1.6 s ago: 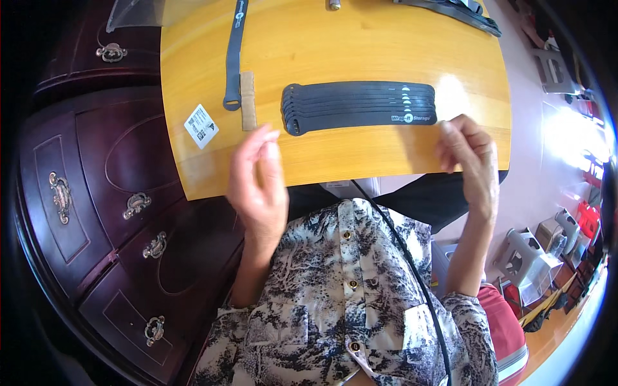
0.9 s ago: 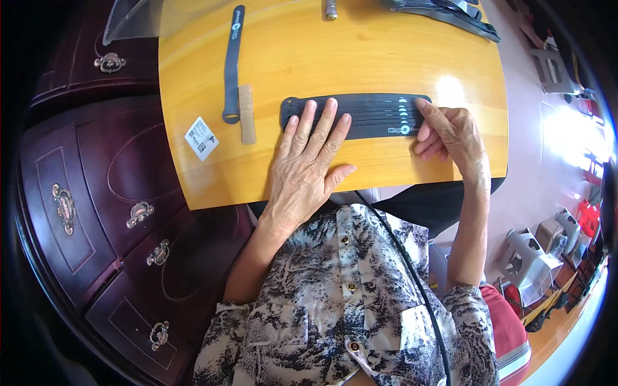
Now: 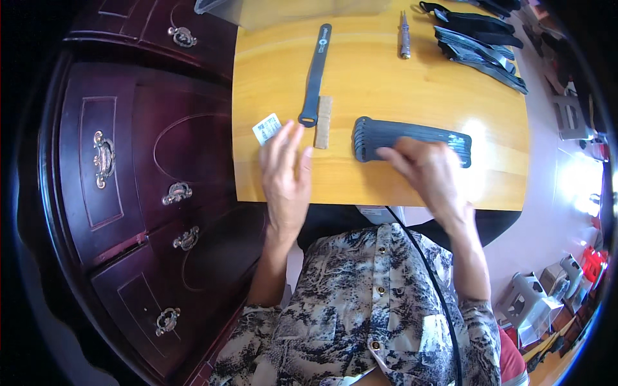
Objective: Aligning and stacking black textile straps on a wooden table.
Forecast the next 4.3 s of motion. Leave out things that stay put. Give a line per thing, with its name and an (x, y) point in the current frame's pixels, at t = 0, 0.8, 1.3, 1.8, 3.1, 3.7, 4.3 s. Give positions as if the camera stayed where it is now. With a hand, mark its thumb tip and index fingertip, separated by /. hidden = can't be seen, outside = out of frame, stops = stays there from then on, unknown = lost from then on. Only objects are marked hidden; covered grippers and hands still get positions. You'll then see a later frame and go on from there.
black hook-and-loop strap with white logo: (315, 74) (336, 73) (319, 72) (307, 63) (271, 115) (264, 114) (265, 110)
left hand: (306, 149)/(300, 127) (317, 124)/(309, 112) (302, 121)/(292, 120) (277, 118)/(277, 118) (286, 169)/(285, 161) stops
right hand: (386, 152)/(406, 163) (347, 137)/(365, 145) (392, 140)/(410, 153) (461, 139)/(469, 150) (303, 163)/(309, 153) (297, 163)/(300, 156) (296, 163)/(301, 155)

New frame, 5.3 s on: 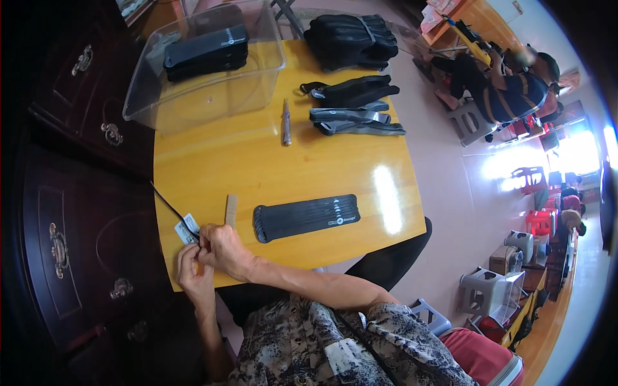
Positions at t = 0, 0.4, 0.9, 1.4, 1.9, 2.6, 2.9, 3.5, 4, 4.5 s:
black hook-and-loop strap with white logo: (175, 211) (172, 217) (162, 235) (165, 234) (166, 234) (168, 237) (169, 234) (172, 225) (172, 219) (179, 217)
right hand: (203, 252)/(208, 245) (212, 242)/(215, 239) (210, 252)/(211, 250) (211, 251)/(211, 248) (210, 249)/(212, 248) (216, 253)/(219, 251) (216, 253)/(220, 249) (212, 251)/(217, 247) (208, 245)/(213, 242) (206, 245)/(217, 243)

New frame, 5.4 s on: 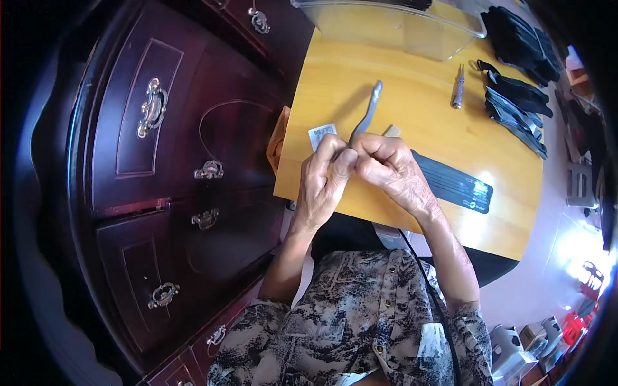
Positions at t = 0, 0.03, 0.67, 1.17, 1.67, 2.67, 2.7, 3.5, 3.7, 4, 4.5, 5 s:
black hook-and-loop strap with white logo: (368, 116) (365, 117) (376, 116) (360, 102) (394, 87) (344, 80) stops
black hook-and-loop strap with white logo: hidden hidden (376, 138) (400, 99) (586, 188) (433, 218) (413, 213) (421, 211) (430, 207) (430, 201) (427, 199) (425, 199)
left hand: (354, 153)/(345, 157) (352, 153)/(347, 158) (363, 137)/(367, 150) (335, 156)/(345, 171) (346, 103)/(356, 113) (431, 237)/(433, 214) (426, 232)/(424, 213) (387, 199)/(388, 193) (387, 196)/(388, 190) (382, 190)/(384, 184) (382, 188)/(377, 185) (380, 188)/(374, 189)
right hand: (357, 162)/(368, 168) (360, 163)/(369, 170) (371, 155)/(391, 157) (471, 52)/(458, 53) unknown

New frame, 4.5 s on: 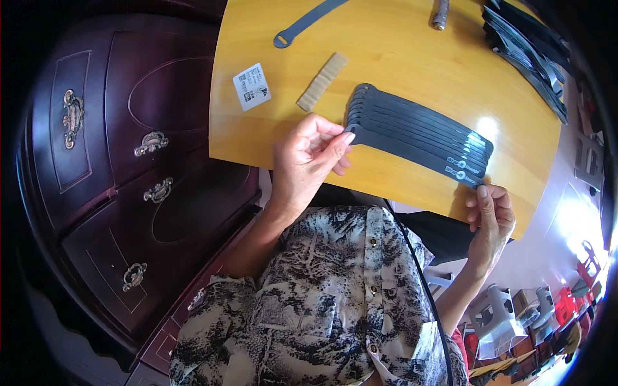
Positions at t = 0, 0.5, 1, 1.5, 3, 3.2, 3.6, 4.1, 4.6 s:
left hand: (348, 138)/(342, 134) (345, 138)/(337, 139) (344, 137)/(335, 140) (341, 136)/(331, 141) (336, 137)/(323, 143) unknown
right hand: (485, 187)/(482, 190) (484, 186)/(480, 190) (484, 188)/(479, 191) (481, 187)/(477, 190) (475, 188)/(471, 195) (474, 188)/(471, 196) (473, 189)/(470, 197) (473, 188)/(471, 197) (474, 183)/(480, 196)

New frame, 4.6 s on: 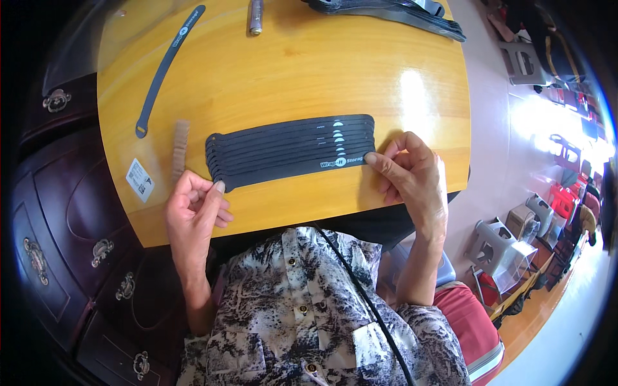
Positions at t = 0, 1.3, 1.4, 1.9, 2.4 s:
black hook-and-loop strap with white logo: (162, 69) (162, 69) (162, 69) (188, 66) (212, 118)
left hand: (221, 183)/(213, 192) (274, 176)/(268, 171) (275, 177)/(269, 172) (161, 120)/(146, 114) (156, 183)/(148, 182)
right hand: (372, 155)/(387, 164) (351, 131)/(356, 156) (353, 129)/(357, 156) (366, 140)/(367, 168) (231, 196)/(182, 180)

